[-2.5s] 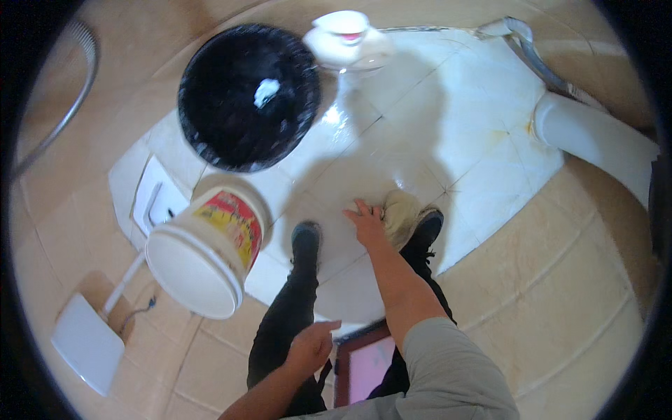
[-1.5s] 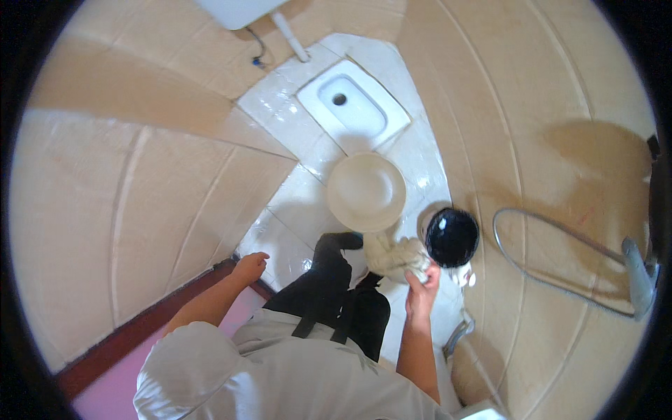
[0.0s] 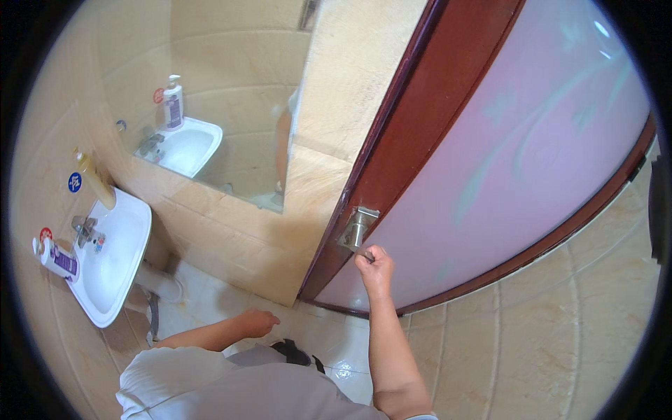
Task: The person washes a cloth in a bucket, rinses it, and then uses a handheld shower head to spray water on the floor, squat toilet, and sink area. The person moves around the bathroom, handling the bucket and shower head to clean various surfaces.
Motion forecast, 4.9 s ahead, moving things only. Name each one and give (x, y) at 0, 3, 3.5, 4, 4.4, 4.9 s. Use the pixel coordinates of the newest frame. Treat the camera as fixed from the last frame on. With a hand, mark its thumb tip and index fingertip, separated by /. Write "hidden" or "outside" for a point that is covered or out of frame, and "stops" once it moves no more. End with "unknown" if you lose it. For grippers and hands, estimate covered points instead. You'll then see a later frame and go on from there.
frosted glass door with dark red frame: (494, 168) (498, 386) (475, 378) (415, 284) stops
right hand: (360, 256)/(367, 259) outside outside outside outside outside

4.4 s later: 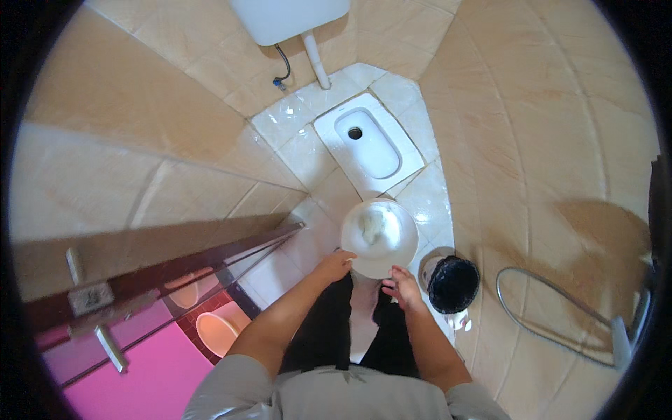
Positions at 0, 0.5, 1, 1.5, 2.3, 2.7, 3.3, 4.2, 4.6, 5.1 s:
beige cloth: (373, 227) (374, 226) (376, 232) (379, 240) (379, 244) (388, 242) (377, 248) (377, 241) (377, 241) (389, 236)
left hand: (349, 265)/(354, 259) (381, 243)/(384, 235) (384, 237)/(371, 236) (377, 229)/(367, 231) (375, 240)/(368, 237) (390, 248)/(379, 240) (378, 244)/(371, 240) (364, 231)/(356, 226) (369, 238)/(365, 227) (403, 258)/(393, 249)
right hand: (394, 271)/(393, 267) (386, 252)/(383, 252) (398, 242)/(395, 248) (391, 240)/(388, 243) (395, 237)/(392, 245) (386, 243)/(382, 243) (394, 239)/(399, 242) (392, 239)/(392, 238) (394, 239)/(399, 239) (406, 230)/(391, 236)

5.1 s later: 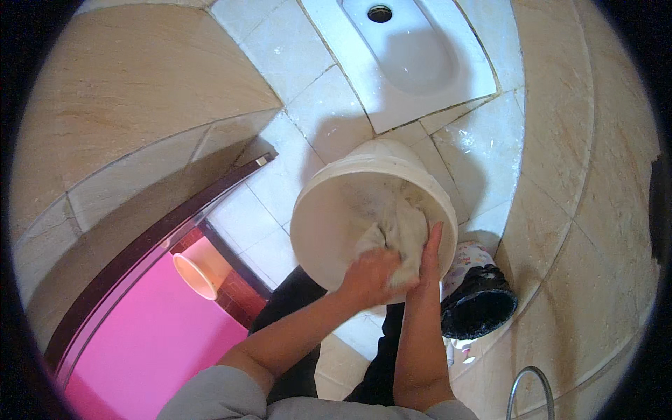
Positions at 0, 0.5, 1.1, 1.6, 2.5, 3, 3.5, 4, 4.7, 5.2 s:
beige cloth: (397, 233) (398, 221) (393, 198) (392, 226) (379, 208) (374, 277) (369, 288) (363, 276) (362, 276) (356, 348)
left hand: (409, 283)/(399, 255) (394, 197)/(377, 199) (382, 209)/(373, 184) (384, 274)/(388, 253) (340, 233)/(342, 205) (351, 274)/(364, 250) (362, 282)/(356, 263) (314, 287)/(324, 279) (321, 327)/(337, 327) (337, 327)/(368, 327)
right hand: (435, 220)/(407, 214) (410, 228)/(408, 222) (412, 226)/(426, 215) (429, 219)/(421, 205) (378, 251)/(389, 244) (366, 330)/(373, 331) (333, 364)/(334, 366) (366, 336)/(368, 338) (379, 288)/(393, 280) (342, 407)/(350, 396)

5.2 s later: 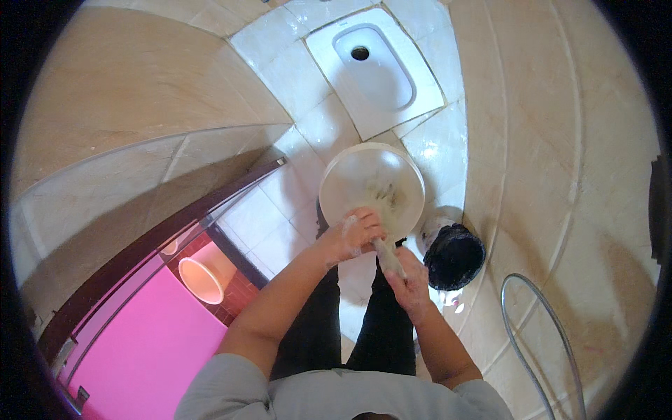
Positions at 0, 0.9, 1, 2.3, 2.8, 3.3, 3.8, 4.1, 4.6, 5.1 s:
beige cloth: (382, 239) (385, 229) (385, 236) (377, 182) (379, 183) (371, 214) (381, 238) (383, 221) (381, 216) (380, 207)
left hand: (363, 244)/(384, 234) (359, 277)/(372, 260) (366, 285)/(379, 270) (354, 225)/(357, 211) (358, 234)/(361, 224) (352, 230)/(383, 232) (380, 232)/(397, 225) (368, 199)/(385, 198) (369, 197)/(396, 188) (373, 197)/(385, 190)
right hand: (385, 272)/(388, 264) (432, 278)/(435, 273) (421, 284)/(425, 280) (364, 180)/(372, 167) (378, 188)/(375, 180) (382, 274)/(367, 262) (402, 301)/(395, 283) (427, 252)/(419, 261) (408, 253)/(381, 243) (414, 237)/(386, 223)

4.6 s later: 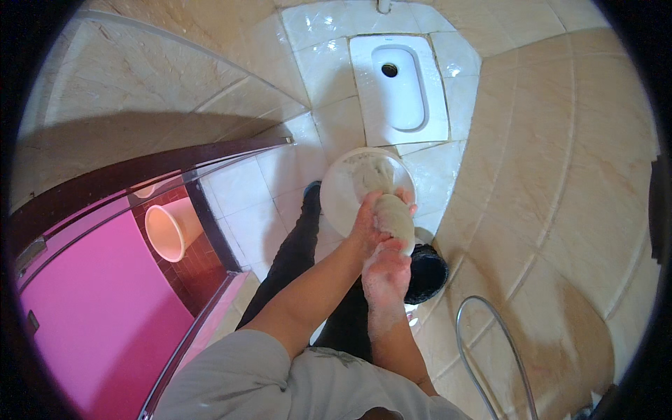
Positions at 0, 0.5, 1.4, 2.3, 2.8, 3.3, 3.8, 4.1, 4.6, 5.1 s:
beige cloth: (388, 208) (381, 204) (389, 205) (395, 196) (388, 206) (385, 219) (383, 246) (381, 233) (367, 246) (381, 259)
left hand: (381, 190)/(403, 190) (378, 193)/(389, 191) (389, 210)/(400, 199) (393, 202)/(403, 209) (397, 236)/(403, 228) (380, 201)/(386, 210) (377, 226)/(395, 235) (388, 231)/(371, 212) (391, 228)/(372, 192) (385, 234)/(413, 240)
right hand: (405, 244)/(388, 229) (413, 233)/(396, 214) (373, 279)/(365, 264) (378, 262)/(378, 245) (436, 232)/(437, 222) (444, 239)/(409, 221) (412, 198)/(390, 188) (389, 180)/(399, 172) (394, 187)/(401, 180) (456, 223)/(441, 180)

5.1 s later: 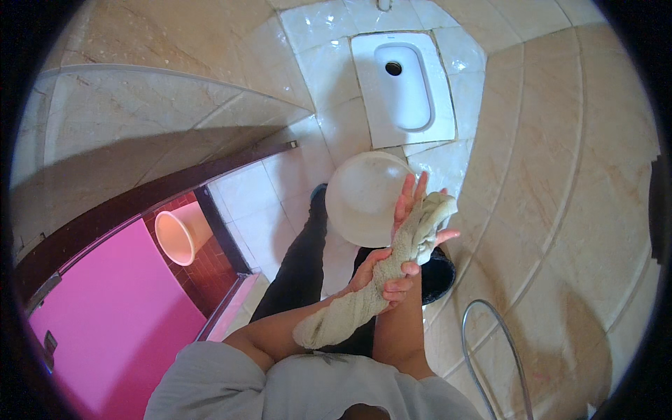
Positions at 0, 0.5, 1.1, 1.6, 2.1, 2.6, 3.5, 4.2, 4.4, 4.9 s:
beige cloth: (383, 273) (362, 284) (352, 280) (361, 283) (316, 234) (268, 254) (251, 249) (243, 260) (243, 266) (247, 265)
white bucket with red and yellow label: (373, 198) (373, 198) (373, 198) (373, 198) (373, 198) (373, 185) (454, 146) (442, 120) (441, 112) (439, 113)
left hand: (388, 248)/(416, 255) (401, 248)/(398, 254) (394, 252)/(390, 254) (390, 245)/(378, 235) (325, 210)/(323, 205) (273, 233)/(266, 227) (257, 236)/(244, 220) (248, 247)/(238, 239) (246, 251)/(235, 242) (251, 253)/(239, 242)
right hand: (462, 233)/(448, 190) (409, 190)/(397, 195) (384, 211)/(381, 207) (382, 203)/(385, 200) (381, 250)/(387, 230) (390, 227)/(393, 221) (469, 159)/(469, 166) (429, 93)/(439, 102) (421, 85)/(432, 94) (421, 85)/(432, 96)

